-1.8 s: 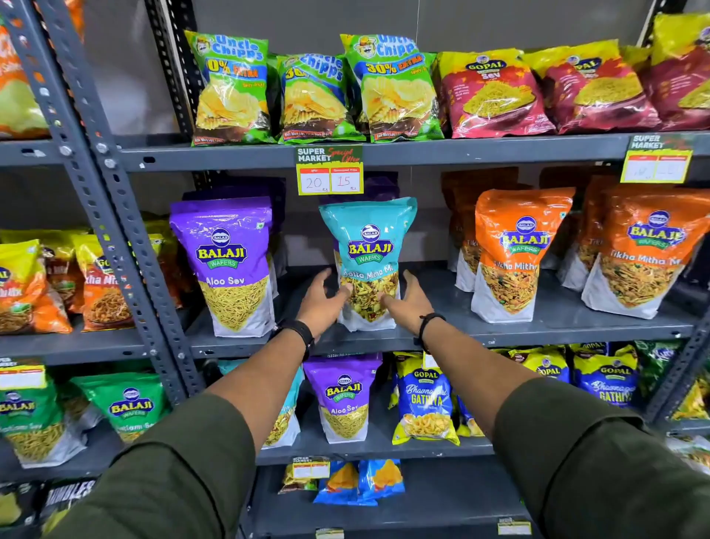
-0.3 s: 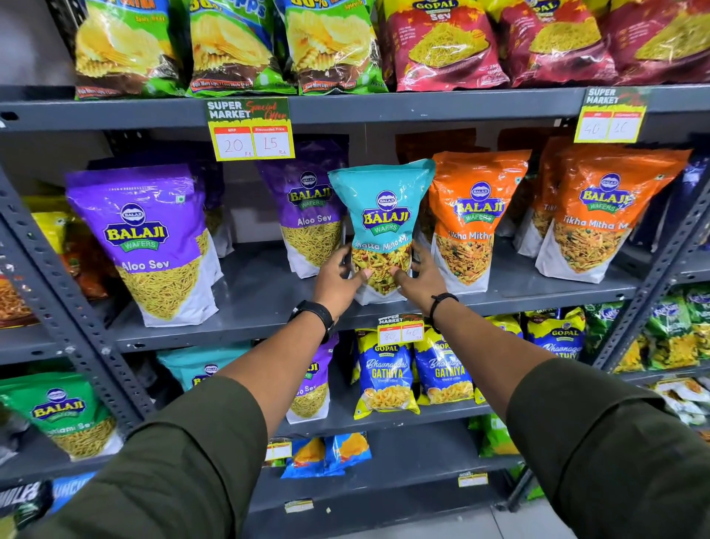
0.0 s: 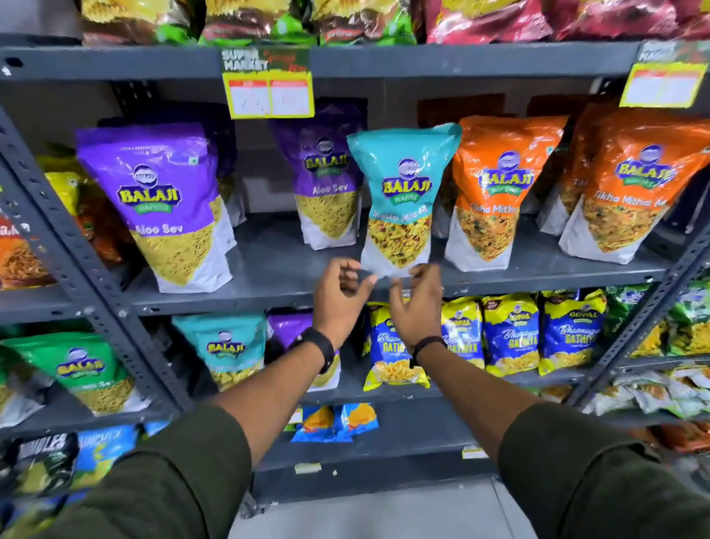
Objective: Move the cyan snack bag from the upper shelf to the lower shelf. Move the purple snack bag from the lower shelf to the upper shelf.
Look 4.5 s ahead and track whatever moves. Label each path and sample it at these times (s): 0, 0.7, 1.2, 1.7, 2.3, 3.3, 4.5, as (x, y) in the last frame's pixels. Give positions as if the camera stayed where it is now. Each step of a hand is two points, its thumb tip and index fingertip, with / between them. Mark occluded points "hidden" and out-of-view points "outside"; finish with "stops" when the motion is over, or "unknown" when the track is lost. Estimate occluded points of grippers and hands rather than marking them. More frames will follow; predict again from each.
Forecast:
purple Balaji Aloo Sev bag: (297, 337) (297, 337) (304, 347) (308, 356) (293, 327) (299, 208) (297, 202)
left hand: (375, 283)/(361, 273) (301, 371)/(278, 355) (310, 376)/(294, 352) (312, 385)/(298, 366) (298, 352)/(276, 332) (301, 240)/(282, 226) (315, 222)/(291, 217)
right hand: (394, 283)/(409, 278) (319, 377)/(343, 358) (316, 377)/(332, 351) (319, 387)/(334, 363) (306, 356)/(325, 325) (309, 242)/(330, 220) (320, 224)/(357, 212)

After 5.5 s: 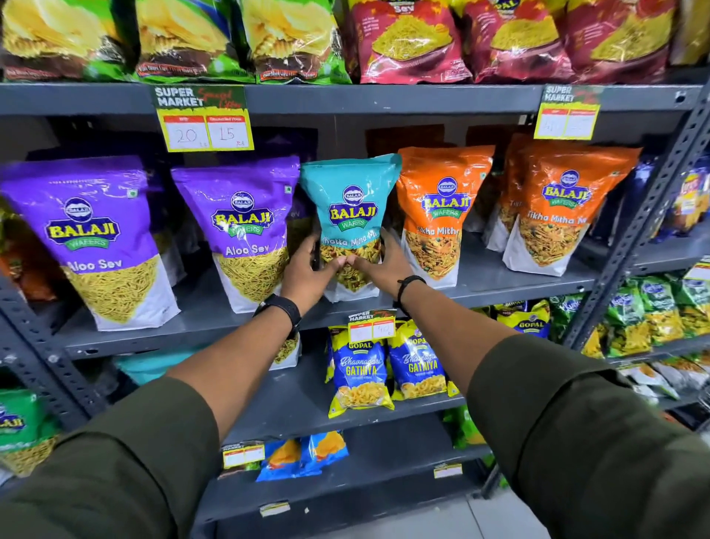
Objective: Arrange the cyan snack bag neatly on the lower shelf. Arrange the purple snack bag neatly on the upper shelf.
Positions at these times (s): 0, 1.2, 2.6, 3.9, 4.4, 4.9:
cyan Balaji snack bag: (352, 224) (368, 335) (274, 368) (268, 378) stops
purple Balaji Aloo Sev bag: (244, 231) (244, 231) (244, 231) (244, 231) (244, 231) (264, 230)
left hand: (347, 258)/(326, 236) (348, 383)/(334, 351) (268, 400)/(256, 380) (259, 380)/(246, 365) (241, 293)/(209, 267) (271, 281)/(239, 262)
right hand: (351, 259)/(374, 233) (357, 387)/(392, 352) (271, 402)/(299, 379) (269, 373)/(294, 358) (257, 296)/(293, 263) (279, 286)/(299, 259)

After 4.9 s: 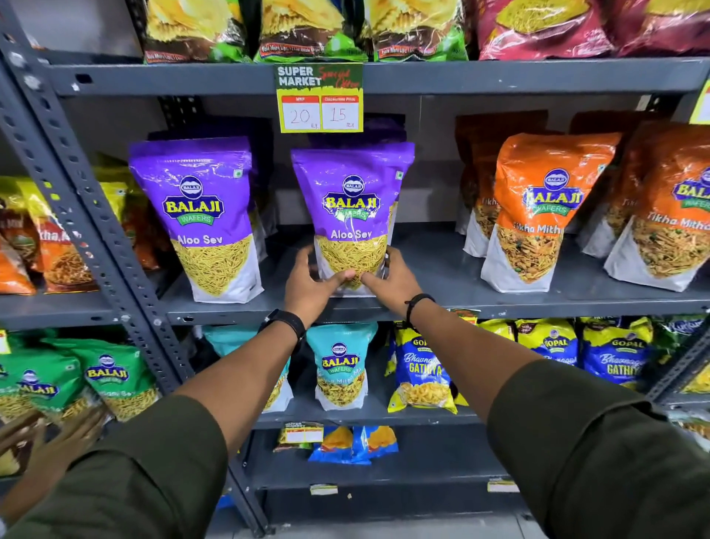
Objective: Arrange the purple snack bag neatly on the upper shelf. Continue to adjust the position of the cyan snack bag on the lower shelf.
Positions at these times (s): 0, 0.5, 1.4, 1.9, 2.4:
purple Balaji Aloo Sev bag: (352, 217) (362, 216) (363, 269) hidden hidden
left hand: (356, 269)/(322, 248) (366, 273)/(332, 249) (331, 386)/(308, 365) (330, 396)/(316, 371) (331, 399)/(317, 373)
right hand: (361, 275)/(381, 249) (372, 276)/(389, 252) (350, 386)/(375, 366) (344, 396)/(364, 367) (347, 395)/(365, 369)

